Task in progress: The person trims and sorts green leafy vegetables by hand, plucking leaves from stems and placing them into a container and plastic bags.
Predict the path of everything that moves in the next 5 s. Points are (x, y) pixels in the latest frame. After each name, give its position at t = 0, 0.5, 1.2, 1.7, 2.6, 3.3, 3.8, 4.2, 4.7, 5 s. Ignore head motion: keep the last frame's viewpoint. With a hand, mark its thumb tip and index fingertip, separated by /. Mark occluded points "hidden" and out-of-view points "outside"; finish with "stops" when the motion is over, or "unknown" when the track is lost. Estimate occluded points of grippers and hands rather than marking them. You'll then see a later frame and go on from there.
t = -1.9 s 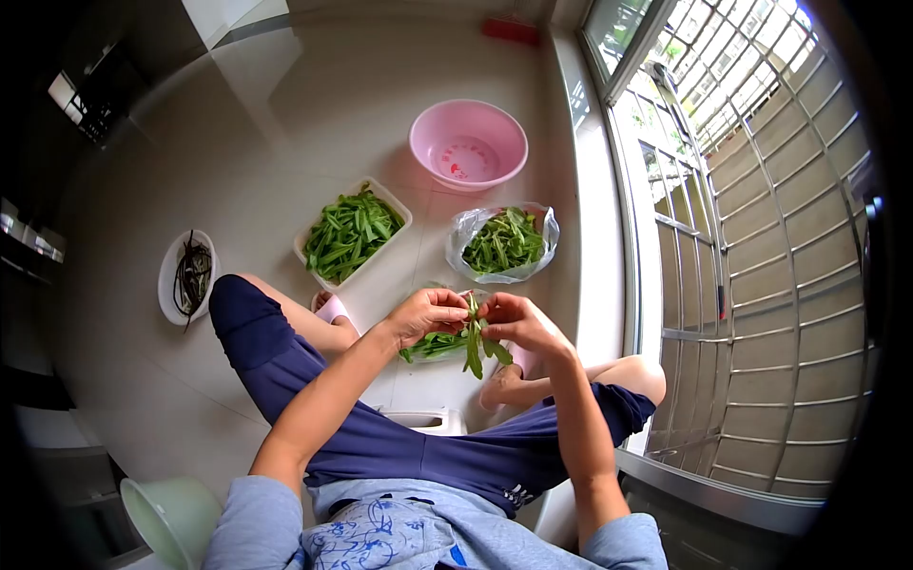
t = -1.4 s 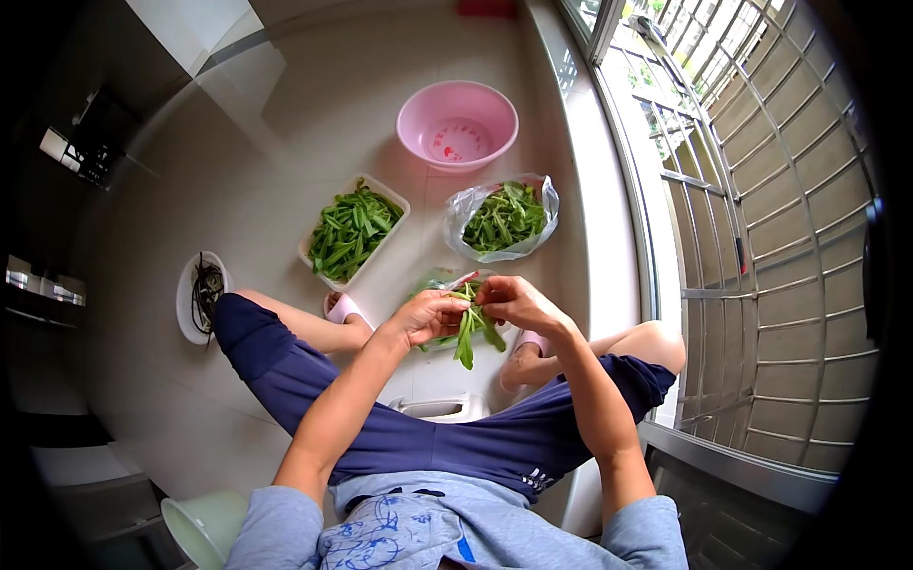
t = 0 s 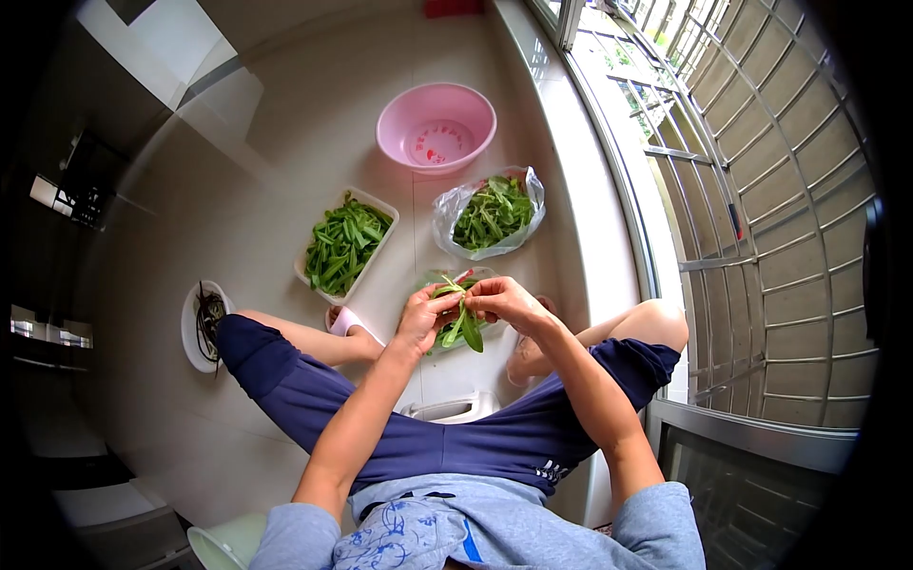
green leafy vegetable sprig: (464, 316) (467, 290) (520, 240) (488, 276) hidden hidden hidden hidden hidden hidden
left hand: (457, 294)/(458, 289) (466, 279)/(463, 267) (458, 230)/(461, 232) (438, 264)/(476, 278) (338, 230)/(318, 226) (325, 230)/(322, 209) (326, 255)/(321, 239) (334, 263)/(332, 243) (395, 301)/(400, 289) (445, 309)/(448, 305)
right hand: (468, 303)/(468, 307) (478, 284)/(475, 287) (550, 229)/(545, 227) (529, 260)/(525, 258) (488, 278)/(483, 270) (484, 311)/(476, 301) (474, 292)/(469, 287) (466, 293)/(460, 290) (451, 289)/(450, 288) (450, 294)/(449, 290)

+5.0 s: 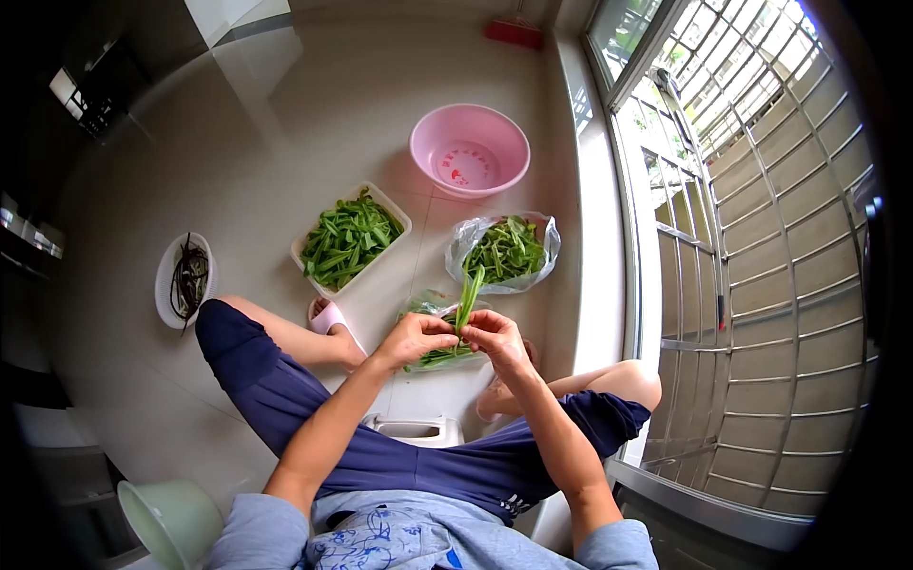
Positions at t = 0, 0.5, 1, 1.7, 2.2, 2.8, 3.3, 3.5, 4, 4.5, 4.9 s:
green leafy vegetable sprig: (466, 304) (466, 316) (464, 313) (451, 314) (455, 318) (447, 315) (441, 308) (432, 301) (398, 282) (409, 292) (446, 296)
left hand: (456, 342)/(457, 337) (453, 340)/(457, 335) (445, 340)/(451, 334) (438, 338)/(442, 333) (448, 338)/(454, 331) (455, 341)/(453, 328) (453, 338)/(452, 327) (443, 335)/(442, 327) (423, 309)/(417, 305) (428, 318)/(424, 318) (441, 339)/(441, 342)
right hand: (464, 329)/(463, 323) (468, 337)/(470, 332) (473, 341)/(469, 329) (509, 314)/(501, 308) (503, 315)/(498, 311) (473, 342)/(465, 328) (463, 331)/(460, 332) (463, 326)/(456, 332) (440, 298)/(444, 291) (442, 314)/(442, 313) (450, 335)/(438, 318)

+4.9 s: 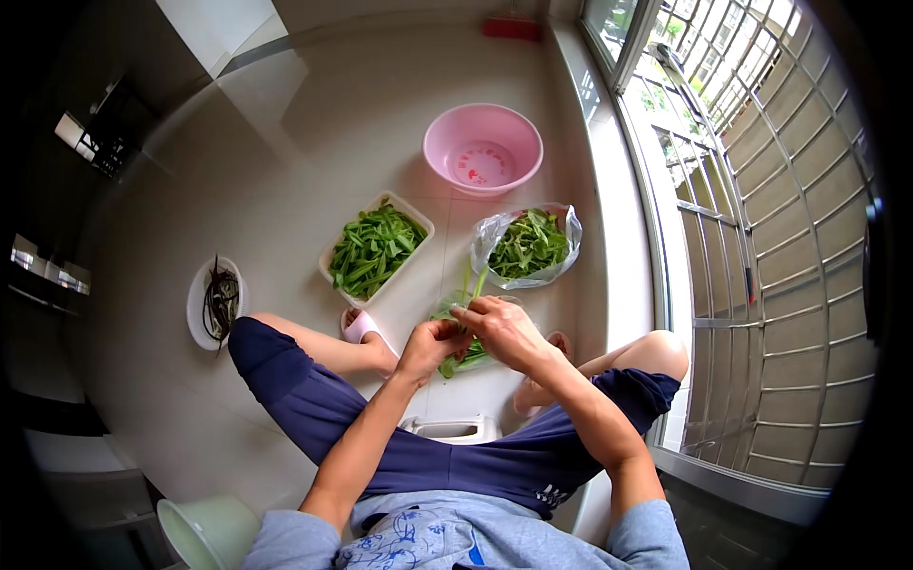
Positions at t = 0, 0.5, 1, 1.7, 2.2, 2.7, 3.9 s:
green leafy vegetable sprig: (469, 292) (473, 317) (581, 250) (399, 241) hidden hidden hidden
left hand: (468, 336)/(469, 338) (467, 330)/(473, 330) (501, 225)/(490, 204) (296, 210)/(291, 196) (282, 210)/(273, 196) (322, 206)/(324, 198) (404, 273)/(406, 252)
right hand: (476, 331)/(463, 315) (489, 309)/(485, 307) (612, 241)/(606, 233) (407, 218)/(404, 218) (388, 209)/(388, 209) (512, 329)/(505, 328) (498, 325)/(500, 326)

